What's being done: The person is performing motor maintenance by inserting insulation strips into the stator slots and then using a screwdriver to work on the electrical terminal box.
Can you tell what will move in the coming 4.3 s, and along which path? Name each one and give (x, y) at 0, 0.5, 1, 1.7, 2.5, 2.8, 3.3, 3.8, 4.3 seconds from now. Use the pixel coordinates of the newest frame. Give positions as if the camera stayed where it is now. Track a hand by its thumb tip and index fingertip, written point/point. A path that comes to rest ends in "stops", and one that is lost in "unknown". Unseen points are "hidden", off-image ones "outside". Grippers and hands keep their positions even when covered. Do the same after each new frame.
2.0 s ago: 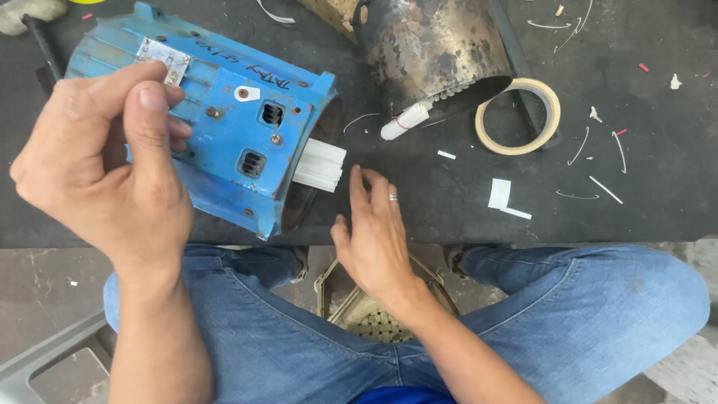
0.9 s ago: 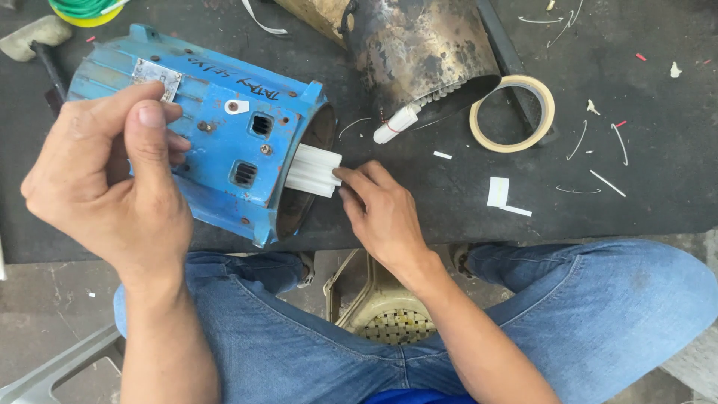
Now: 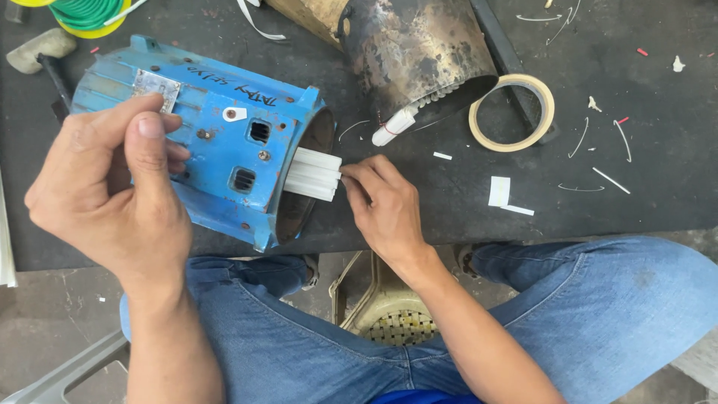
bundle of white insulation strips: (313, 174) (313, 174) (311, 174) (312, 172) (314, 174) (319, 173) (312, 168) (319, 183) (330, 187)
left hand: (138, 106)/(158, 99) (144, 107)/(164, 101) (145, 110)/(165, 105) (147, 111)/(166, 102) (133, 111)/(156, 104) (121, 113)/(154, 109) (98, 173)/(127, 152) (316, 247)/(323, 231) (339, 190)/(340, 182)
right hand: (346, 179)/(343, 171) (351, 182)/(345, 167) (336, 180)/(334, 165) (316, 189)/(318, 171) (332, 191)/(345, 163) (323, 197)/(315, 176) (325, 196)/(308, 166) (336, 201)/(324, 179) (357, 209)/(341, 191)

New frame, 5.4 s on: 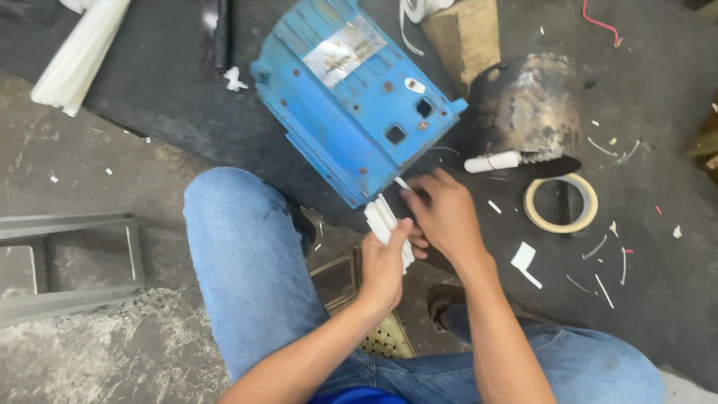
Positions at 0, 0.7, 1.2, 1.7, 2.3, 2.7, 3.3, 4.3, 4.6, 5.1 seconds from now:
bundle of white insulation strips: (388, 231) (409, 234) (424, 256) (436, 280) (414, 219) (418, 210) (422, 197) (436, 277) (433, 267) (440, 206)
thin copper tie wire: hidden hidden hidden hidden hidden hidden hidden (454, 287) (468, 288) (476, 239)
left hand: (409, 218)/(416, 227) (435, 221)/(435, 228) (456, 269)/(448, 267) (462, 291)/(462, 301) (432, 185)/(423, 192) (420, 155)/(405, 168) (445, 209)/(434, 218) (457, 301)/(444, 300) (451, 283)/(438, 294) (455, 222)/(442, 217)
right hand: (406, 192)/(409, 187) (500, 248)/(481, 228) (406, 322)/(462, 234) (411, 327)/(420, 251) outside unknown

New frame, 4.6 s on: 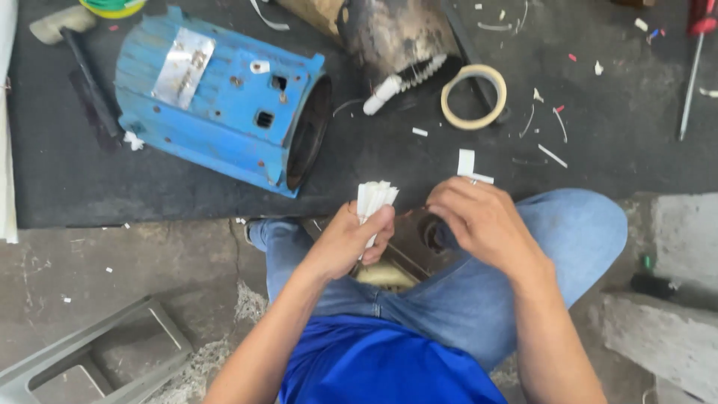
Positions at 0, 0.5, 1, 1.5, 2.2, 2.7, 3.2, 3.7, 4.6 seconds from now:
bundle of white insulation strips: (375, 209) (364, 152) (364, 160) (363, 167) (375, 180) (372, 177) (383, 177) (385, 166) (376, 180)
thin copper tie wire: (408, 211) (402, 165) (396, 126) (354, 158) (381, 178) (378, 184) (384, 188) (392, 169) (400, 137)
left hand: (396, 215)/(391, 229) (385, 159)/(371, 161) (385, 157)/(377, 150) (387, 161)/(385, 164) (337, 156)/(383, 202) (353, 153)/(398, 174) (361, 158)/(392, 184) (360, 140)/(406, 165) (384, 161)/(395, 185)
right hand: (426, 203)/(430, 209) (365, 164)/(371, 108) (368, 157)/(359, 141) (373, 168)/(368, 133) (402, 176)/(397, 176) (399, 176)/(390, 155) (398, 181)/(391, 154) (409, 144)/(404, 128) (412, 135)/(413, 130)

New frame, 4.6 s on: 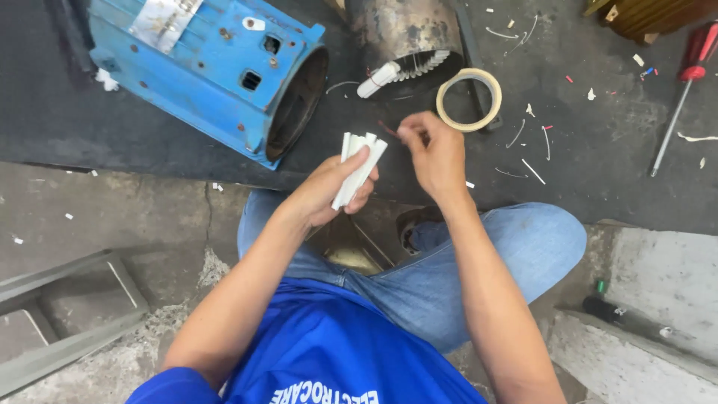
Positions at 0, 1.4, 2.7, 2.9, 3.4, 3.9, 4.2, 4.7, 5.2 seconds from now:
bundle of white insulation strips: (358, 168) (355, 152) (351, 153) (350, 154) (350, 153) (355, 153) (347, 154) (345, 141) (336, 139)
thin copper tie wire: (389, 130) hidden hidden (394, 101) stops
single folded white insulation strip: hidden (379, 157) (379, 157) (372, 158) (374, 159) (372, 163) (368, 159) (375, 146) (363, 150)
left hand: (369, 152)/(377, 177) (380, 154)/(373, 154) (373, 156)/(375, 157) (372, 158)/(375, 158) (373, 157)/(374, 157) (381, 150)/(375, 156) (372, 150)/(368, 159) (367, 136)/(366, 153) (354, 126)/(359, 144)
right hand: (401, 130)/(402, 125) (388, 138)/(393, 121) (392, 134)/(392, 120) (382, 135)/(384, 121) (384, 142)/(382, 128) (381, 142)/(379, 129) (379, 140)/(378, 127) (392, 126)/(393, 115) (372, 142)/(376, 117)

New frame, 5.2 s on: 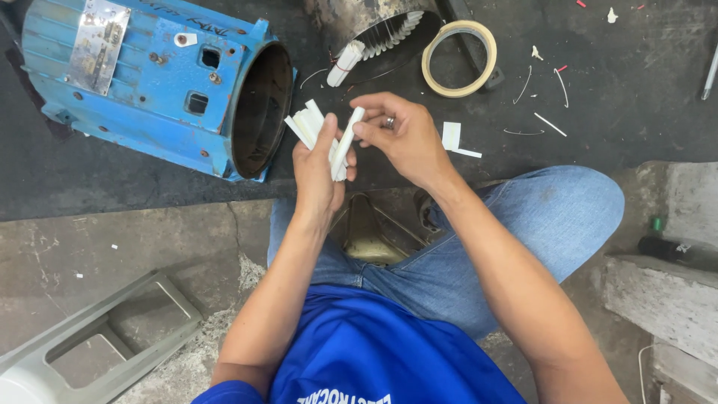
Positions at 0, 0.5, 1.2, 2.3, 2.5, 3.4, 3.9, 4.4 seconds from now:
bundle of white insulation strips: (316, 135) (338, 140) (344, 148) (340, 148) (349, 150) (348, 150) (335, 143) (342, 147)
single folded white insulation strip: (347, 141) (361, 142) (366, 139) (375, 138) (373, 144) (383, 147) (380, 178) (388, 157)
left hand: (332, 116)/(343, 135) (348, 118)/(361, 135) (366, 129)/(367, 137) (358, 129)/(373, 127) (365, 133)/(381, 131) (361, 129)/(375, 130) (343, 124)/(353, 117) (353, 124)/(366, 120)
right hand: (354, 130)/(354, 101) (368, 131)/(360, 101) (370, 128)/(368, 99) (375, 110)/(384, 96) (369, 119)/(375, 105) (382, 125)/(380, 105) (370, 155)/(362, 142) (383, 135)/(375, 115)

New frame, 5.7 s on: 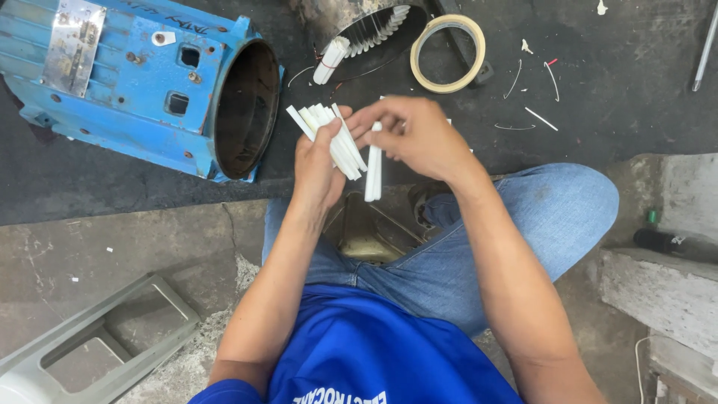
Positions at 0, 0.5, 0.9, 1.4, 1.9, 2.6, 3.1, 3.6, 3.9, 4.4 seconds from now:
bundle of white insulation strips: (331, 140) (353, 144) (345, 141) (326, 127) (321, 137) (312, 134) (321, 130) (325, 134) stops
single folded white insulation strip: (374, 163) (374, 143) hidden hidden hidden hidden hidden hidden hidden hidden
left hand: (342, 120)/(354, 109) (375, 123)/(378, 114) (370, 118)/(374, 110) (334, 110)/(346, 94) (333, 115)/(337, 102) (305, 111)/(319, 100) (317, 109)/(330, 98) (325, 115)/(335, 96) (327, 118)/(338, 99) (331, 119)/(336, 100)
right hand: (374, 136)/(363, 122) (366, 120)/(363, 105) (361, 122)/(353, 97) (345, 154)/(349, 146) (342, 148)/(347, 142) (337, 174)/(347, 161) (353, 156)/(363, 146) (360, 151)/(366, 141) (354, 157)/(362, 144) (353, 168)/(360, 152)

